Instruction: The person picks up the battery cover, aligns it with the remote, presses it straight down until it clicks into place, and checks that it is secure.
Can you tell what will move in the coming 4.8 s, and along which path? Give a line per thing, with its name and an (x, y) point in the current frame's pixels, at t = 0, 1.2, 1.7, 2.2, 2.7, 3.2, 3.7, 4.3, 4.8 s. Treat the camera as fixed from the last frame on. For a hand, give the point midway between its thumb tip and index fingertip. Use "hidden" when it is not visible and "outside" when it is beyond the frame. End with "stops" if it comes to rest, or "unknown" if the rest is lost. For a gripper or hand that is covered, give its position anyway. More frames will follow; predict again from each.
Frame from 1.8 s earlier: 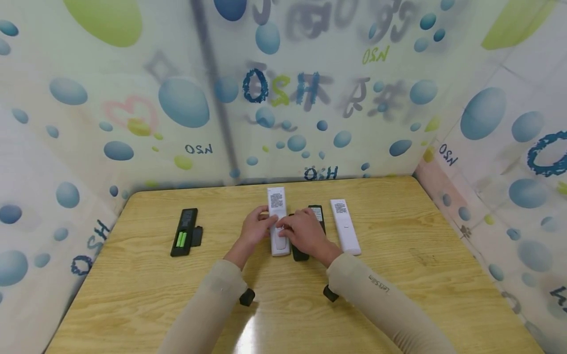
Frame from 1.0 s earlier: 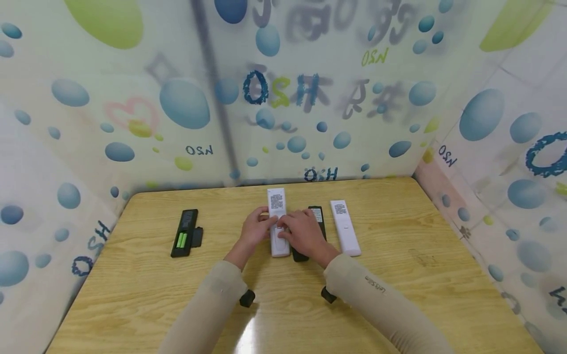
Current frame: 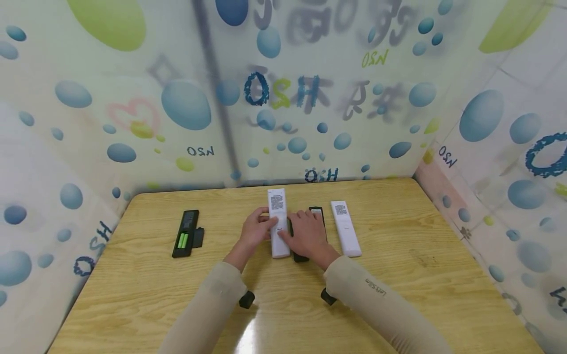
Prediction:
white remote control: (278, 223) (278, 223) (278, 223) (278, 224) (277, 223) (276, 224) (276, 225) (280, 233) (280, 235)
right hand: (279, 225) (278, 225) (278, 228) (278, 233) (278, 231) (277, 229) (278, 227) (291, 226) (292, 227)

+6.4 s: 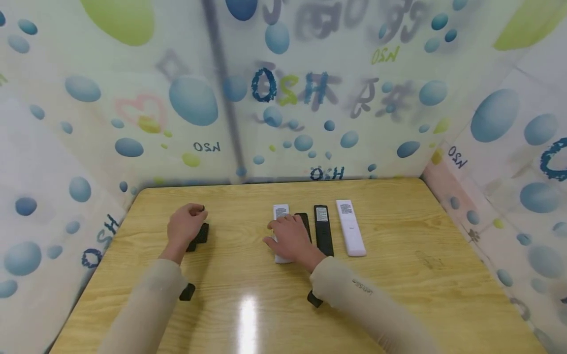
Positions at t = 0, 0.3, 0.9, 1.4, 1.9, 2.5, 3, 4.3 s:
black remote control: (190, 239) (190, 228) (190, 227) (189, 225) (188, 225) (200, 220) (238, 220) (295, 248)
black battery cover: (204, 233) (204, 233) (204, 233) (204, 233) (206, 232) (218, 234) (260, 221) (313, 231)
left hand: (199, 209) (183, 215) (185, 220) (185, 221) (184, 219) (195, 210) (230, 207) (286, 231)
right hand: (261, 234) (242, 240) (210, 233) (198, 231) (201, 232) (211, 229) (253, 213) (308, 223)

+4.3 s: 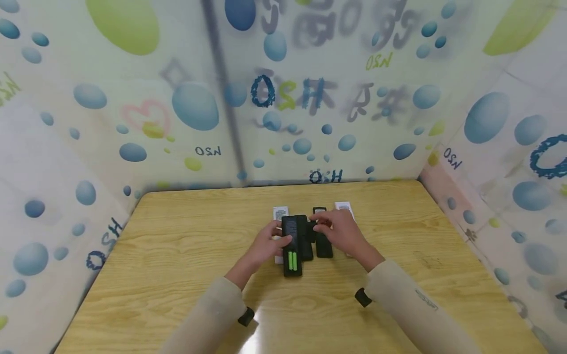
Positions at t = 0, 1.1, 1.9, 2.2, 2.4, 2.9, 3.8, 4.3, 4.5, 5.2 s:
black battery cover: (311, 231) (302, 250) (299, 261) stops
right hand: (306, 224) (295, 246) (293, 253) (293, 255) (294, 256) (294, 256) (298, 250) stops

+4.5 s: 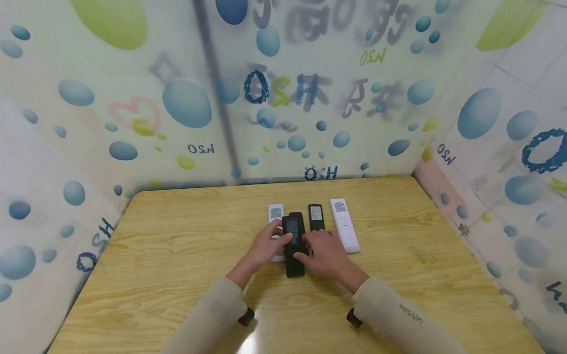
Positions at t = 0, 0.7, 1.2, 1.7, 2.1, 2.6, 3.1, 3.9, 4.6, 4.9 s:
black remote control: (293, 247) (293, 245) (293, 246) (292, 246) (292, 245) (292, 245) (291, 243) (267, 236) (245, 233) (245, 233)
black battery cover: (295, 263) (294, 262) (294, 262) (294, 263) (294, 262) (294, 262) (293, 260) (269, 254) (246, 250) (246, 249)
left hand: (287, 231) (286, 230) (286, 230) (285, 232) (286, 229) (286, 229) (284, 227) (260, 221) (237, 215) (237, 216)
right hand: (294, 250) (293, 248) (293, 250) (292, 252) (292, 252) (293, 252) (291, 250) (273, 244) (262, 245) (263, 245)

